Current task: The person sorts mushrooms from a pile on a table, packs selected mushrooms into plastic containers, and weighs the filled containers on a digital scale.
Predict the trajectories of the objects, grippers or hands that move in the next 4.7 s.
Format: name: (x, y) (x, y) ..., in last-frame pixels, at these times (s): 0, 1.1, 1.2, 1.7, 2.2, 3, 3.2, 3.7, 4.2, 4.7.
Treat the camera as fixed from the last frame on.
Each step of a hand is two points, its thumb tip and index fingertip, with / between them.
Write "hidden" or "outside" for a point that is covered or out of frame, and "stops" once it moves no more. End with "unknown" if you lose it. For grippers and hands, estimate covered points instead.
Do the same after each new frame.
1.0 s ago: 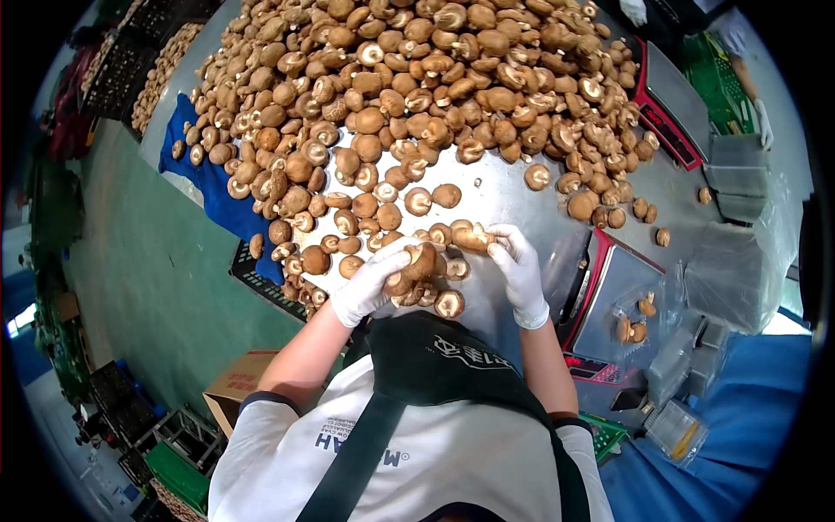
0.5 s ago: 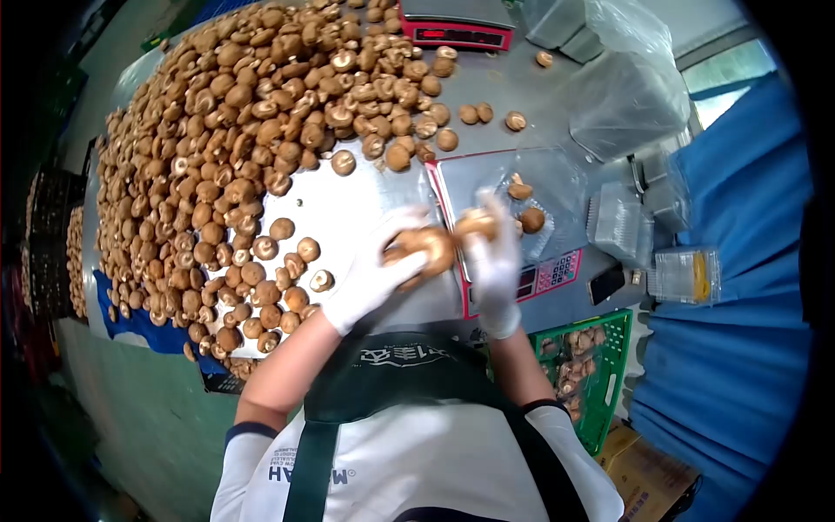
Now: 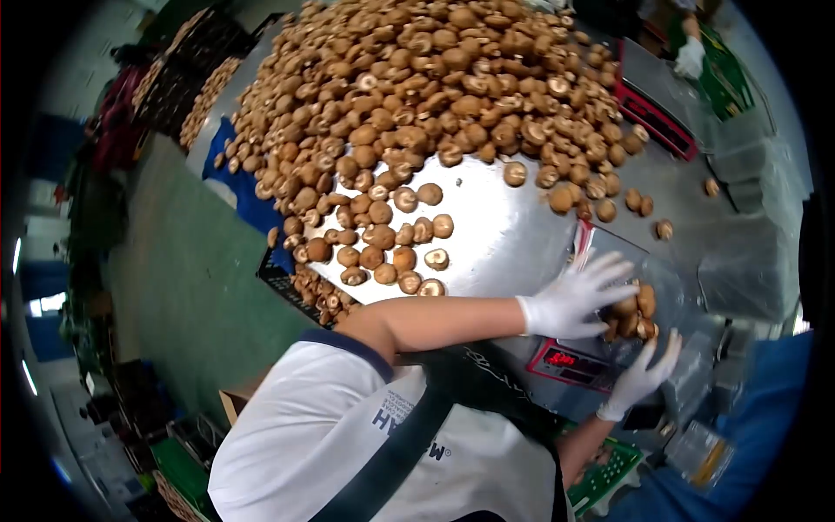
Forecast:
large shiitake mushroom: hidden (400, 208) (388, 202) (390, 211) (383, 234) (349, 196) (374, 201) (566, 268) (644, 300) (636, 296)
large shiitake mushroom: hidden (412, 156) (411, 156) (413, 194) (416, 195) (379, 172) (399, 193) (617, 300) (629, 334) (637, 358)
left hand: (598, 323)/(629, 284) (394, 206)/(397, 195) (372, 199)/(381, 193) (367, 202)/(384, 197) (370, 222)/(387, 221) (341, 186)/(349, 173) (356, 189)/(375, 177) (571, 277)/(586, 256) (642, 368)/(676, 344) (584, 333)/(613, 290)
right hand: (654, 343)/(673, 330) (412, 163)/(425, 152) (407, 163)/(418, 150) (414, 199)/(413, 187) (402, 218)/(406, 206) (376, 184)/(378, 167) (398, 209)/(399, 182) (610, 311)/(631, 288) (652, 377)/(665, 365) (648, 382)/(663, 373)

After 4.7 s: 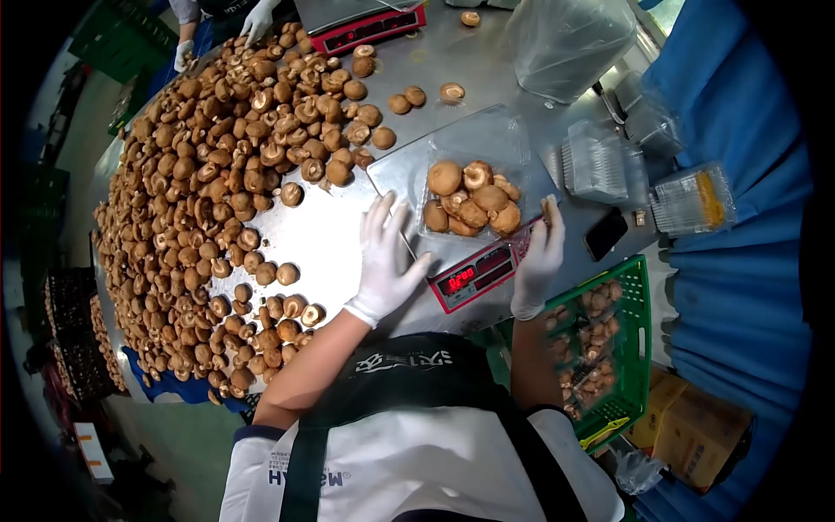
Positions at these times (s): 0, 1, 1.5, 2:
round brown mushroom: (489, 198) (487, 202) (369, 276) hidden
left hand: (424, 255)/(401, 203) (369, 284)/(358, 258) (358, 291)/(358, 280) (410, 221)/(411, 209)
right hand: (541, 223)/(549, 200) (478, 228)/(491, 194) (382, 310)/(371, 279) (549, 148)/(540, 140)

